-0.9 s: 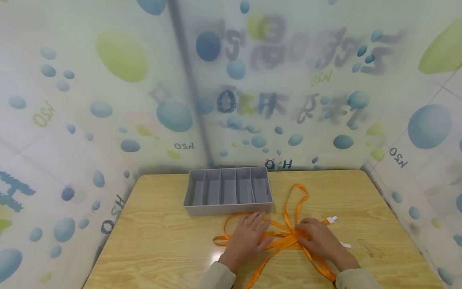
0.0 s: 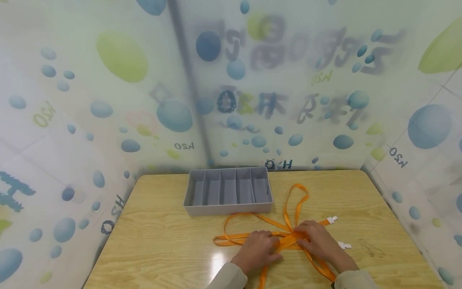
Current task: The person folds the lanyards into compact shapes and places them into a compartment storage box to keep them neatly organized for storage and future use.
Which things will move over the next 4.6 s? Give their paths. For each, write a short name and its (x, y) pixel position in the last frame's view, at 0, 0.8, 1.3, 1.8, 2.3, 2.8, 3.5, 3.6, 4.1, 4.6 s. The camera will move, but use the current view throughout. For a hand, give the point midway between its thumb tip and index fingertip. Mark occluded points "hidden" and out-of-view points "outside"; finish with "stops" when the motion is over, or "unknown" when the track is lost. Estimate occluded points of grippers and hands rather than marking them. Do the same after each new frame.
orange lanyard with white clip: (282, 243) (280, 244) (280, 244) (280, 244) (280, 244) (278, 240) (280, 238) (280, 237) (281, 233) (284, 232)
left hand: (275, 254) (273, 250) (274, 249) (274, 249) (273, 248) (271, 244) (274, 242) (274, 240) (276, 231) (280, 230)
right hand: (291, 236) (292, 237) (293, 238) (294, 241) (294, 239) (294, 234) (294, 227) (293, 227) (287, 227) (286, 223)

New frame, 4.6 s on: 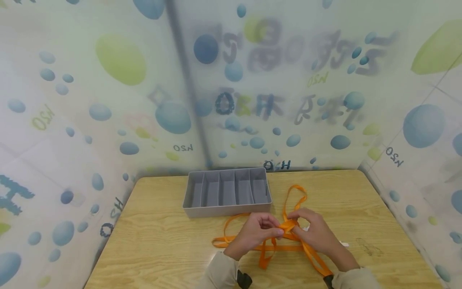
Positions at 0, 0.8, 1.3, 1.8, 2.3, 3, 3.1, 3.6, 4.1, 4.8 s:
orange lanyard with white clip: (283, 232) (283, 231) (283, 229) (282, 229) (280, 229) (281, 229) (280, 229) (280, 227) (280, 227) (271, 230)
left hand: (278, 230) (278, 230) (278, 228) (278, 236) (278, 230) (282, 231) (282, 231) (281, 234) (278, 232) (263, 215)
right hand: (285, 223) (282, 225) (284, 222) (281, 221) (279, 218) (277, 216) (277, 217) (276, 217) (275, 219) (275, 240)

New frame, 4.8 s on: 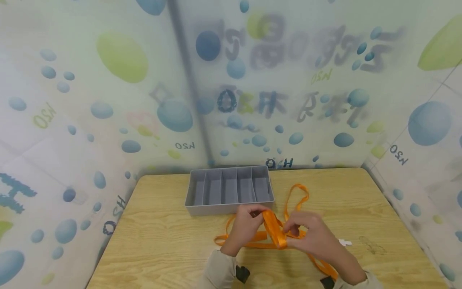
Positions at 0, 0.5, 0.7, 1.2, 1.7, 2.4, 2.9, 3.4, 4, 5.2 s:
left hand: (266, 213) (265, 210) (265, 210) (269, 212) (268, 212) (267, 211) (264, 212) (263, 215) (269, 219) (273, 225)
right hand: (278, 239) (280, 242) (280, 239) (272, 235) (268, 239) (267, 244) (265, 245) (265, 248) (272, 244) (271, 240)

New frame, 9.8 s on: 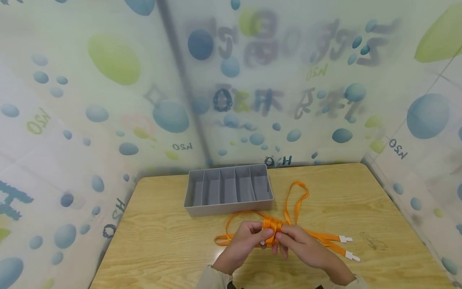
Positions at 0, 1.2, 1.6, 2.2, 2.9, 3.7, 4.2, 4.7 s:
orange lanyard with white clip: (272, 230) (270, 230) (259, 214) (254, 192) (259, 183) (262, 187) (265, 188) (263, 191)
left hand: (271, 230) (270, 236) (260, 220) (254, 198) (257, 188) (260, 191) (261, 189) (257, 185)
right hand: (272, 239) (273, 238) (278, 208) (272, 197) (266, 195) stops

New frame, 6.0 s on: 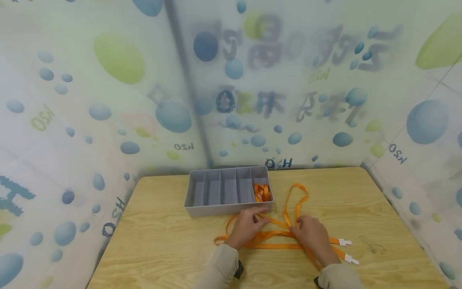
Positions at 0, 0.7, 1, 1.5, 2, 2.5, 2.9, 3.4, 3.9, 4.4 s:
orange lanyard with white clip: (293, 228) (294, 231) (292, 231) (289, 230) (290, 228) (290, 225) (291, 223) (290, 224) (288, 223) (284, 223)
left hand: (266, 216) (279, 221) (282, 223) (286, 229) (285, 229) (285, 219) (284, 213) (282, 214) (284, 217) (282, 219)
right hand: (290, 227) (291, 236) (291, 237) (288, 236) (290, 233) (286, 230) (285, 227) (287, 224) (286, 218) (281, 215)

